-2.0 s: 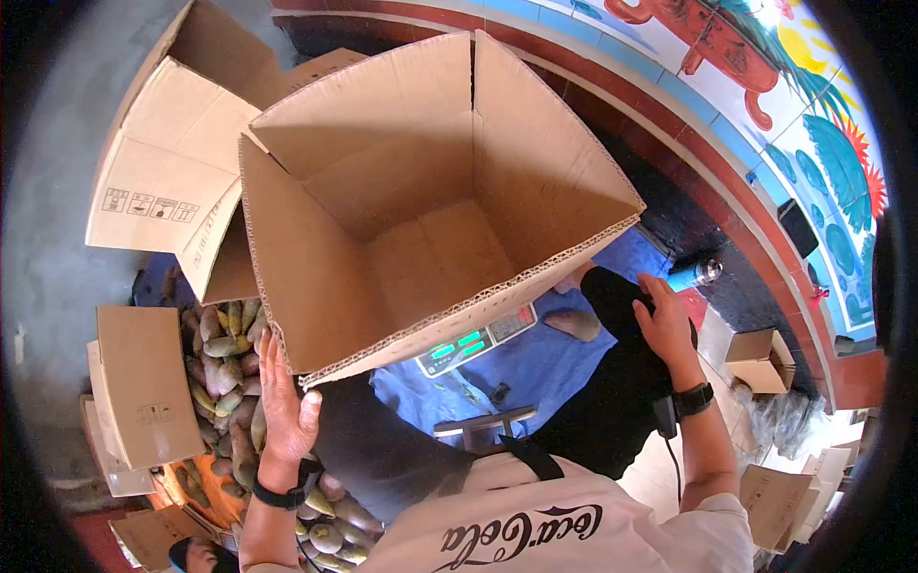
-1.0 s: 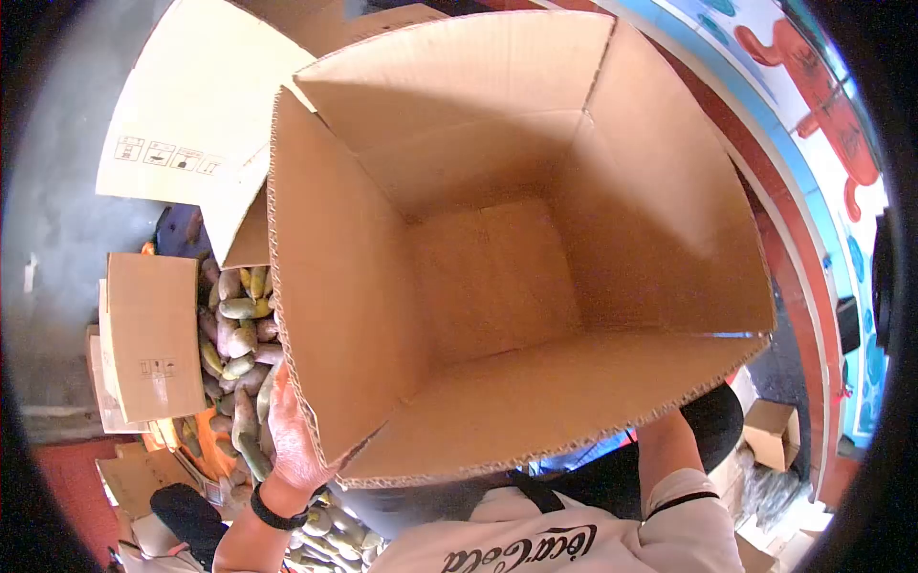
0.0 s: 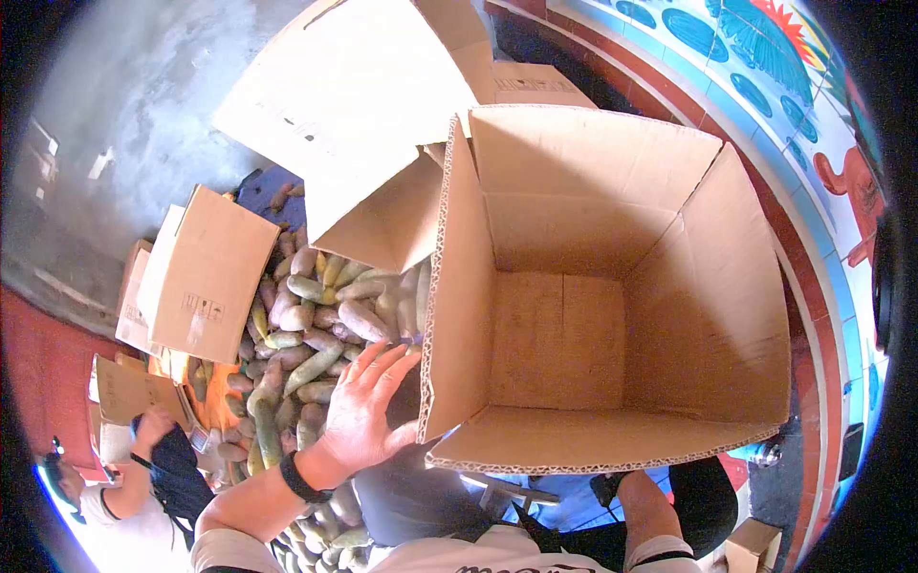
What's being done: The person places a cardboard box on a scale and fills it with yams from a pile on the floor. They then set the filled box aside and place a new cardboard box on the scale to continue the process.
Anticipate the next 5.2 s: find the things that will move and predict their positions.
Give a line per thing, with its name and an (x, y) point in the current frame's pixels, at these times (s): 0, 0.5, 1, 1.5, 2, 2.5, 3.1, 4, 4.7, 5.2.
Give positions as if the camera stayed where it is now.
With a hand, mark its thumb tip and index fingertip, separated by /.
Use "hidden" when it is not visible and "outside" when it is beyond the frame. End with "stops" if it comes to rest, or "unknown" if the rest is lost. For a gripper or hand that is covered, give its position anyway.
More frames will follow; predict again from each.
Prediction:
plump purple-brown yam: hidden (569, 463) (707, 513) (696, 370) (679, 368) hidden hidden hidden hidden hidden
long grey-green yam: hidden hidden hidden hidden hidden hidden hidden hidden (352, 413) (373, 421)
left hand: (431, 426)/(412, 356) (428, 435)/(400, 359) (435, 448)/(404, 368) (462, 450)/(457, 406) (479, 458)/(471, 422) (490, 455)/(474, 428) (491, 456)/(478, 429) (342, 443)/(327, 427) (344, 431)/(334, 403) (366, 433)/(366, 419)
right hand: (596, 452)/(601, 441) (575, 467)/(574, 448) outside/(790, 505) (710, 380)/(727, 334) (671, 393)/(685, 358) (691, 359)/(698, 338) (662, 447)/(668, 418) (689, 495)/(717, 465) (753, 481)/(780, 450) (726, 455)/(749, 428)

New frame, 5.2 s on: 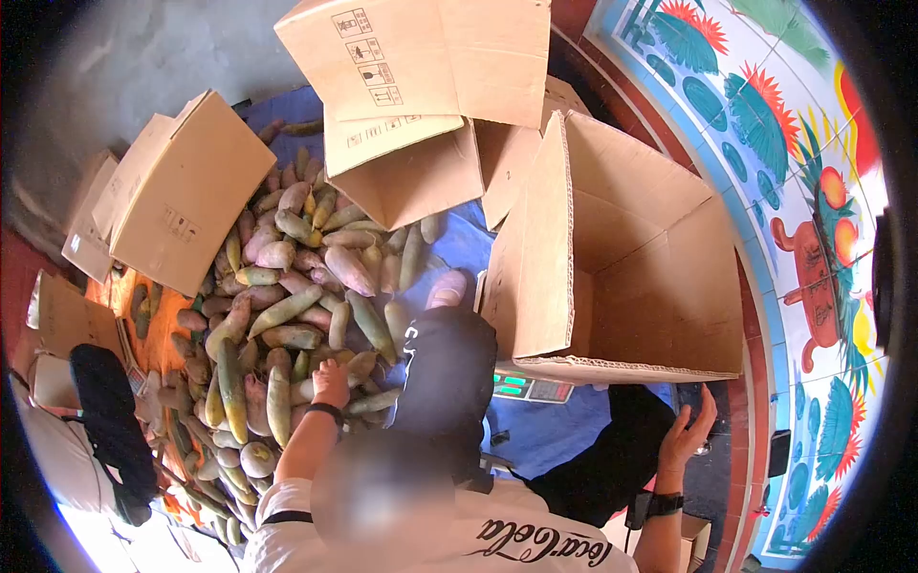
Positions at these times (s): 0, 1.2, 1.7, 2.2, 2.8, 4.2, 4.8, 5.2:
long grey-green yam: (349, 372) (677, 271) hidden hidden hidden hidden hidden hidden
pale yellow-green yam: hidden hidden hidden (290, 445) (289, 383) (391, 230) (569, 326) (553, 325)
left hand: (340, 384)/(340, 370) (659, 289)/(615, 157) (627, 330)/(633, 311) (541, 329)/(547, 311) (292, 404)/(276, 383) (395, 305)/(391, 294) (581, 327)/(583, 318) (556, 322)/(567, 300)

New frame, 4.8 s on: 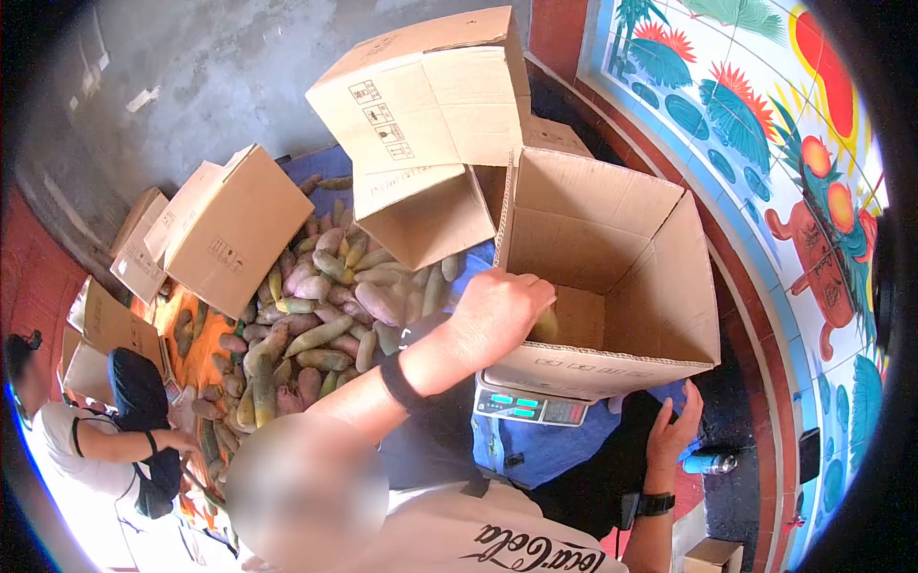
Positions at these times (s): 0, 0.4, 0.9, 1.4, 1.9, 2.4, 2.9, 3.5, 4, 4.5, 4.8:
round pinkish-purple yam: hidden hidden hidden hidden (328, 433) (380, 297) (570, 308) (568, 318) (571, 323) stops
left hand: (534, 307)/(536, 300) (504, 298)/(511, 279) (325, 355)/(323, 357) (339, 430)/(336, 416) (339, 430)/(325, 414) (382, 315)/(350, 286) (559, 339)/(555, 275) (562, 339)/(550, 290) (561, 339)/(547, 304) (558, 331)/(549, 327) (528, 322)/(525, 300)

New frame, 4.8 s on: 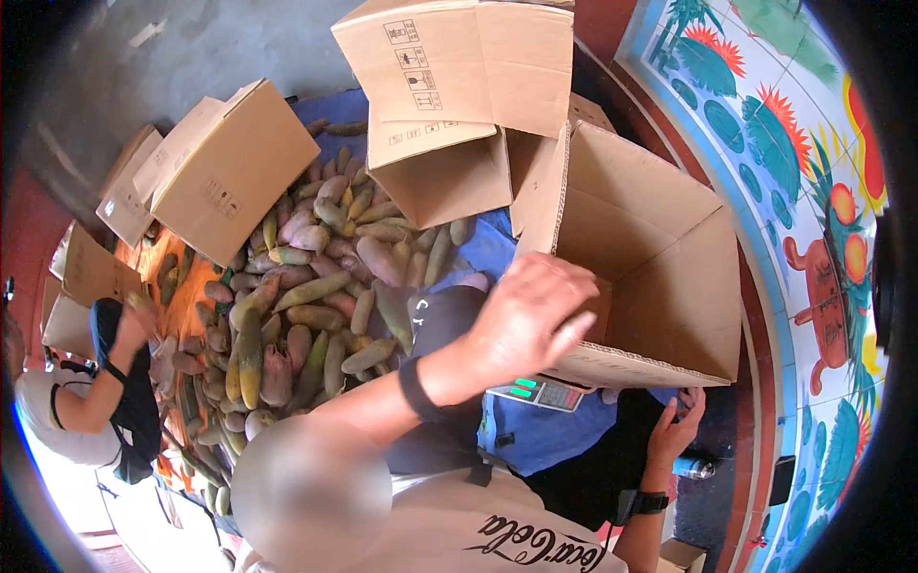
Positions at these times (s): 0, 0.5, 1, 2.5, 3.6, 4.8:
long dark green yam: (334, 364) (334, 364) (334, 364) (321, 344) (529, 238) hidden
left hand: (586, 318)/(589, 293) (329, 301)/(325, 302) (329, 373)/(323, 359) (329, 367)/(329, 359) (492, 289)/(466, 239) (427, 287)/(424, 270)

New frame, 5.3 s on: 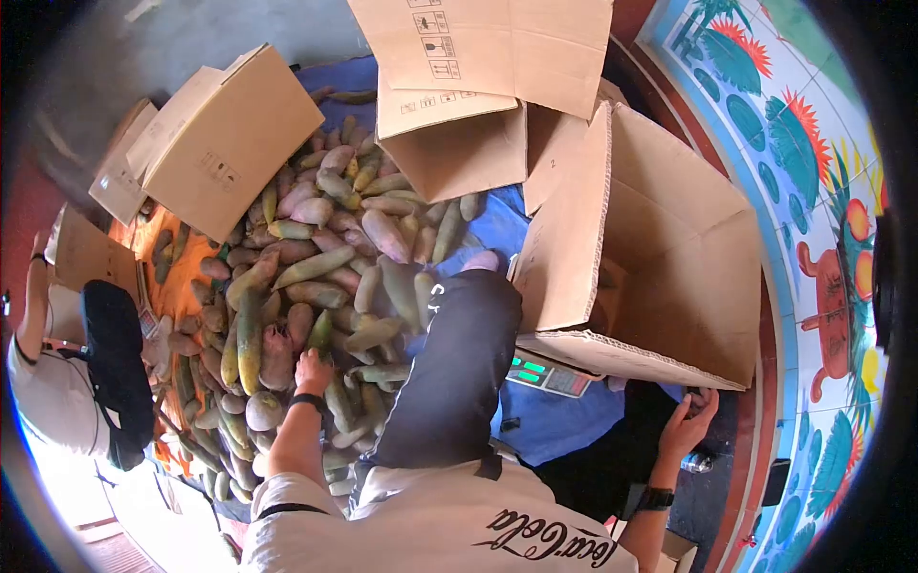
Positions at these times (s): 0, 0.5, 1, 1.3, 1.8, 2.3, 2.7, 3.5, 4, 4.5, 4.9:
rough purple yam: (275, 358) (275, 358) (275, 358) (275, 358) (281, 358) (287, 359) (284, 361) (295, 359) stops
long green yam with yellow tip: (250, 341) (250, 341) (250, 341) (250, 341) (273, 332) (320, 293) stops
left hand: (330, 365)/(313, 350) (332, 360)/(322, 338) (341, 337)/(327, 306) (338, 339)/(335, 325) (341, 364)/(337, 352) (326, 370)/(324, 353) (324, 359)/(310, 334) (355, 331)/(333, 310) (381, 349)/(368, 324) (383, 344)/(377, 329) (385, 346)/(370, 326)

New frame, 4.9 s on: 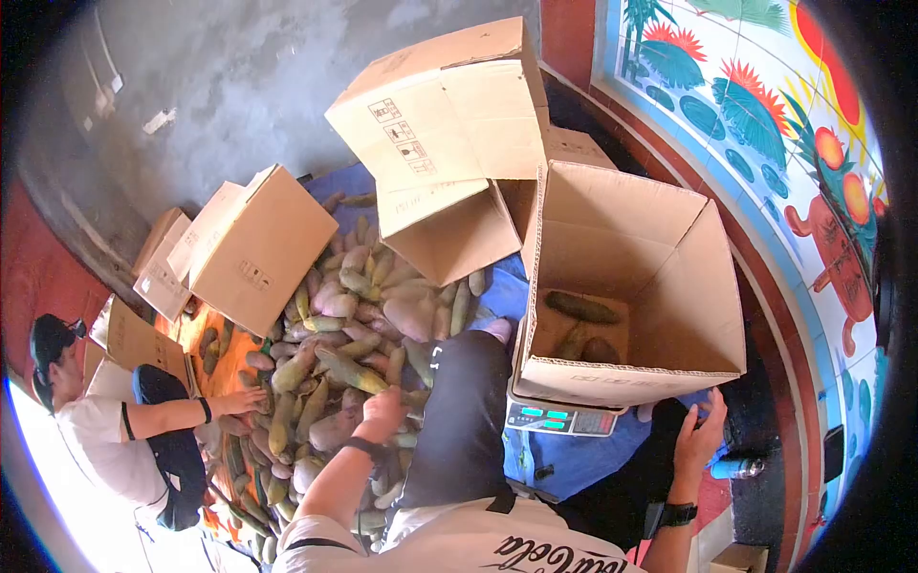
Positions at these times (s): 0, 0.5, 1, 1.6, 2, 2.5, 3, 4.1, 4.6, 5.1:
thick green yam: (410, 403) (416, 276) (596, 306) (602, 352) (589, 356) (575, 360) stops
rough purple yam: (334, 428) (334, 428) (334, 428) (334, 428) (334, 428) (336, 426) (338, 424) (355, 444) (356, 439) (374, 363)
left hand: (409, 410)/(395, 395) (386, 340)/(354, 304) (561, 346)/(557, 292) (594, 352)/(594, 329) (579, 365)/(578, 319) (371, 342)/(364, 332) (337, 439)/(323, 422) (348, 456)/(335, 439) (360, 456)/(337, 434) (379, 386)/(348, 364)

